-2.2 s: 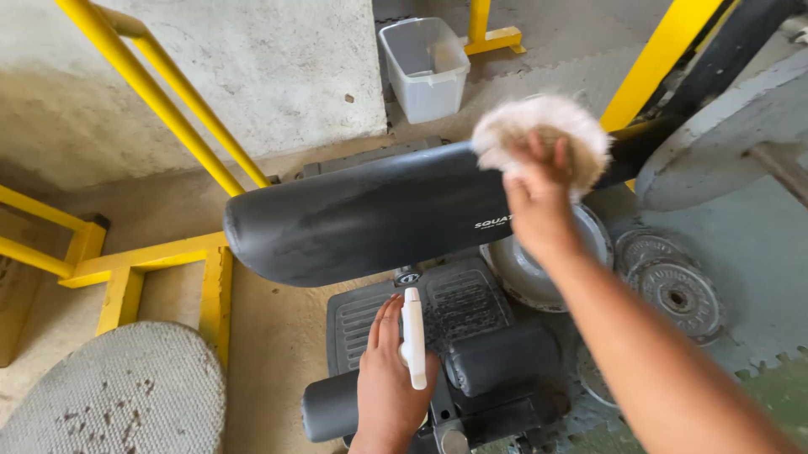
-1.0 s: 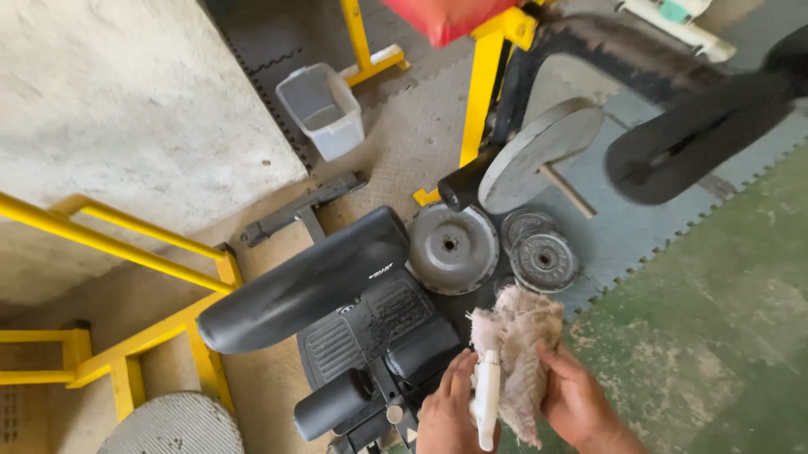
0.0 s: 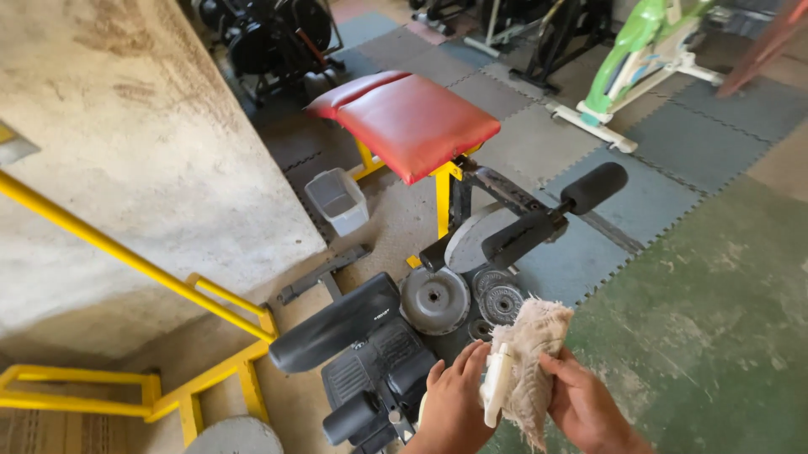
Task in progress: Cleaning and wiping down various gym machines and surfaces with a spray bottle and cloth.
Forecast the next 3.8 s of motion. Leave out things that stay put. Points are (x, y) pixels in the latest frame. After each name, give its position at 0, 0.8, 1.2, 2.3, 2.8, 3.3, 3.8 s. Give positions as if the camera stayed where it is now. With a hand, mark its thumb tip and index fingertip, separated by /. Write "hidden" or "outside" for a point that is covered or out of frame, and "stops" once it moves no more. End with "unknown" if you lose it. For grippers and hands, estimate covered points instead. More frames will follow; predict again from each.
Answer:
white-nozzle spray bottle with pale yellow body: (492, 391) (539, 364) (646, 305) (803, 206) (794, 133) (782, 88) (767, 72)
round fluffy beige cleaning cloth: (530, 359) (591, 349) (683, 281) outside outside (799, 63) (769, 41)
left hand: (503, 407)/(484, 346) (539, 379)/(540, 321) (643, 315)/(643, 266) outside/(800, 180) (801, 145)/(792, 113) (789, 97)/(766, 71) (778, 78)/(740, 62)
right hand: (549, 354)/(534, 334) (610, 349)/(600, 326) (706, 273)/(689, 261) outside outside outside/(792, 63) (785, 38)/(761, 43)

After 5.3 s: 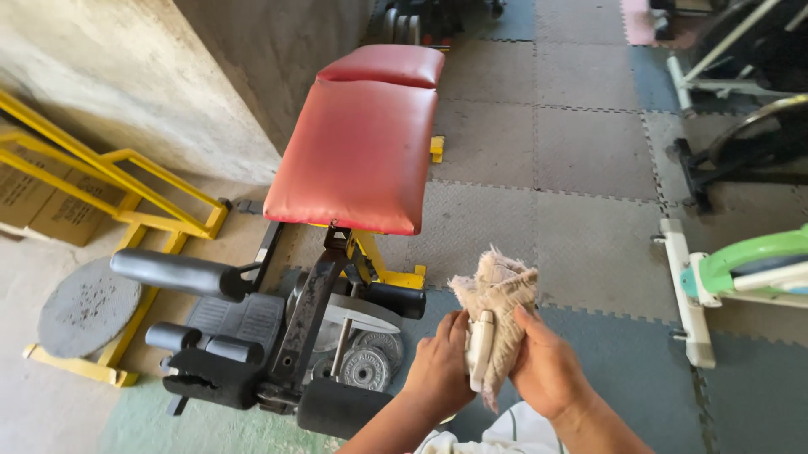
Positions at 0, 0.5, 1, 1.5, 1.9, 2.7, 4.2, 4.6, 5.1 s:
white-nozzle spray bottle with pale yellow body: (480, 353) (451, 296) (438, 301) (428, 315) (420, 297) (427, 248) (417, 273) (418, 269) (409, 270)
round fluffy beige cleaning cloth: (500, 309) (446, 243) (431, 231) (429, 242) (421, 233) (426, 205) (414, 239) (400, 242) (379, 259)
left hand: (491, 374)/(461, 312) (464, 309)/(423, 269) (456, 305)/(411, 282) (431, 308)/(400, 295) (423, 289)/(395, 284) (428, 240)/(407, 242) (418, 266)/(405, 275) (422, 270)/(402, 269) (413, 269)/(391, 269)
right hand: (522, 307)/(496, 295) (461, 235)/(435, 234) (435, 208)/(416, 221) (427, 222)/(415, 230) (416, 215)/(408, 224) (423, 200)/(420, 204) (413, 236)/(410, 236) (403, 243)/(401, 242) (399, 273)/(385, 275)

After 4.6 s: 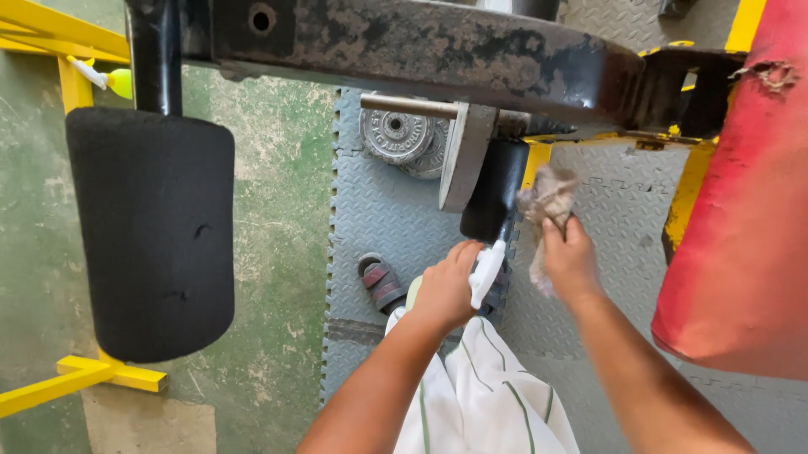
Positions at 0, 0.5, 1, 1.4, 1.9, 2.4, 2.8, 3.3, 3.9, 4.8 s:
white-nozzle spray bottle with pale yellow body: (480, 282) (468, 272) (470, 264) (470, 258) (469, 255) (473, 252) (483, 253) (475, 249) (480, 247) (461, 243)
round fluffy beige cleaning cloth: (548, 214) (506, 168) (503, 132) (489, 188) (501, 129) (506, 235) (536, 204) (491, 104) (481, 171) (494, 137)
left hand: (477, 291)/(478, 245) (474, 278)/(467, 230) (476, 278)/(468, 226) (473, 268)/(468, 222) (477, 268)/(464, 216) (479, 261)/(460, 212) (495, 257)/(475, 218) (482, 252)/(464, 212) (484, 251)/(467, 210) (469, 249)/(449, 207)
right hand: (547, 224)/(549, 216) (481, 217)/(473, 188) (496, 162)/(491, 131) (496, 220)/(485, 186) (493, 170)/(486, 142) (524, 238)/(517, 221) (557, 215)/(548, 202) (500, 102)/(501, 75) (496, 213)/(474, 188) (459, 183)/(465, 160)

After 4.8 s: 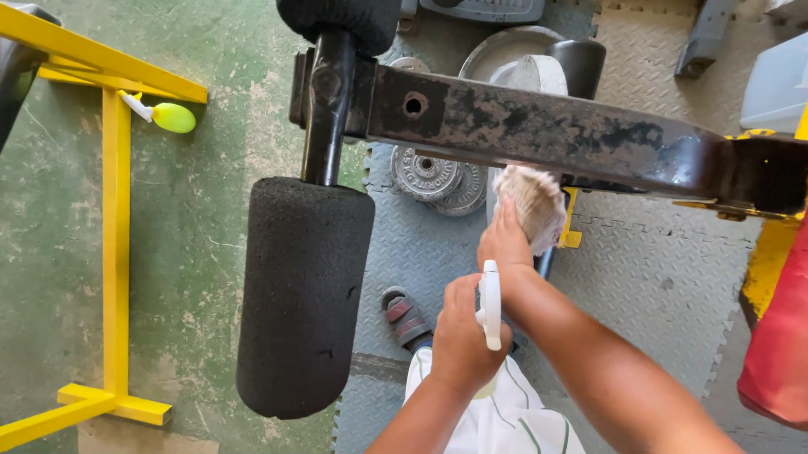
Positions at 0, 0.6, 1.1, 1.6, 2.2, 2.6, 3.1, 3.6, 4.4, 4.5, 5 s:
white-nozzle spray bottle with pale yellow body: (489, 315) (485, 311) (512, 336) outside hidden outside hidden hidden hidden hidden hidden
round fluffy beige cleaning cloth: (530, 206) (538, 197) (511, 242) (594, 346) outside hidden hidden hidden outside outside outside
left hand: (496, 322)/(481, 277) (492, 317)/(478, 270) (517, 353)/(500, 288) outside/(637, 421) unknown
right hand: (489, 244)/(498, 221) (512, 229)/(515, 205) (478, 294)/(479, 285) (632, 382)/(603, 348) unknown

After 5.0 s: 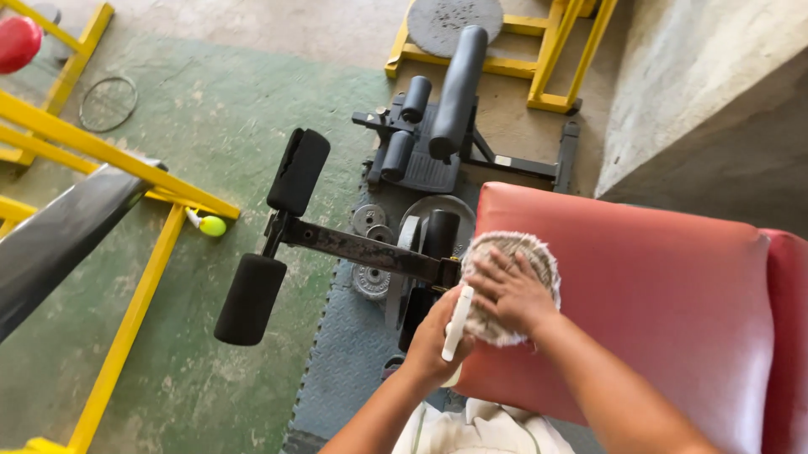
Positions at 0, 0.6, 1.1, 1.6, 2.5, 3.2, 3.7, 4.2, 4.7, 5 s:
white-nozzle spray bottle with pale yellow body: (454, 330) (471, 314) (478, 318) (468, 307) (488, 303) (496, 308) (508, 332) (565, 260) (557, 262) (567, 275)
round fluffy beige cleaning cloth: (510, 285) (511, 263) (504, 228) (534, 210) (599, 306) (598, 277) (546, 253) (509, 301) (635, 309) (645, 292)
left hand: (466, 338)/(458, 287) (490, 312)/(479, 269) (488, 312)/(483, 270) (478, 300)/(472, 260) (506, 301)/(493, 266) (512, 309)/(504, 267) (524, 338)/(521, 290) (583, 268)/(585, 224) (573, 274)/(575, 231) (575, 292)/(579, 249)
right hand: (475, 301)/(470, 276) (483, 278)/(484, 249) (467, 238)/(467, 215) (505, 200)/(513, 181) (558, 312)/(580, 273) (556, 276)/(584, 244) (510, 259)/(522, 222) (489, 319)/(500, 276) (600, 311)/(603, 281) (605, 289)/(622, 260)

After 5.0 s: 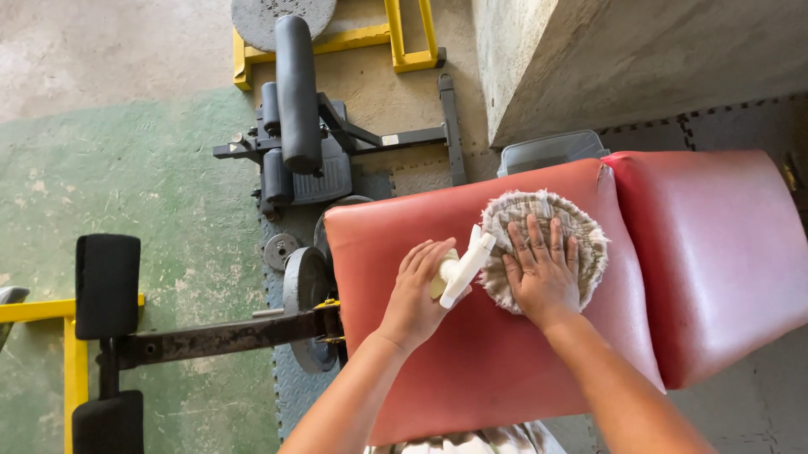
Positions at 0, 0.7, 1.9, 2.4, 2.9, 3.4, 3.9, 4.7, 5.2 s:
white-nozzle spray bottle with pale yellow body: (454, 272) (462, 290) (476, 313) (476, 313) (476, 313) (476, 313) (458, 314) (461, 315) (475, 322)
round fluffy beige cleaning cloth: (543, 251) (533, 290) (541, 286) (543, 247) (548, 290) (549, 247) (563, 312) (535, 310) (582, 247)
left hand: (467, 289)/(452, 243) (474, 314)/(445, 266) unknown
right hand: (506, 261)/(510, 225) (498, 301)/(499, 265) (511, 297)/(500, 264) (519, 275)/(506, 244) (518, 319)/(514, 278) (512, 260)/(515, 223) (532, 329)/(527, 292) (512, 333)/(501, 298) (544, 256)/(557, 216)

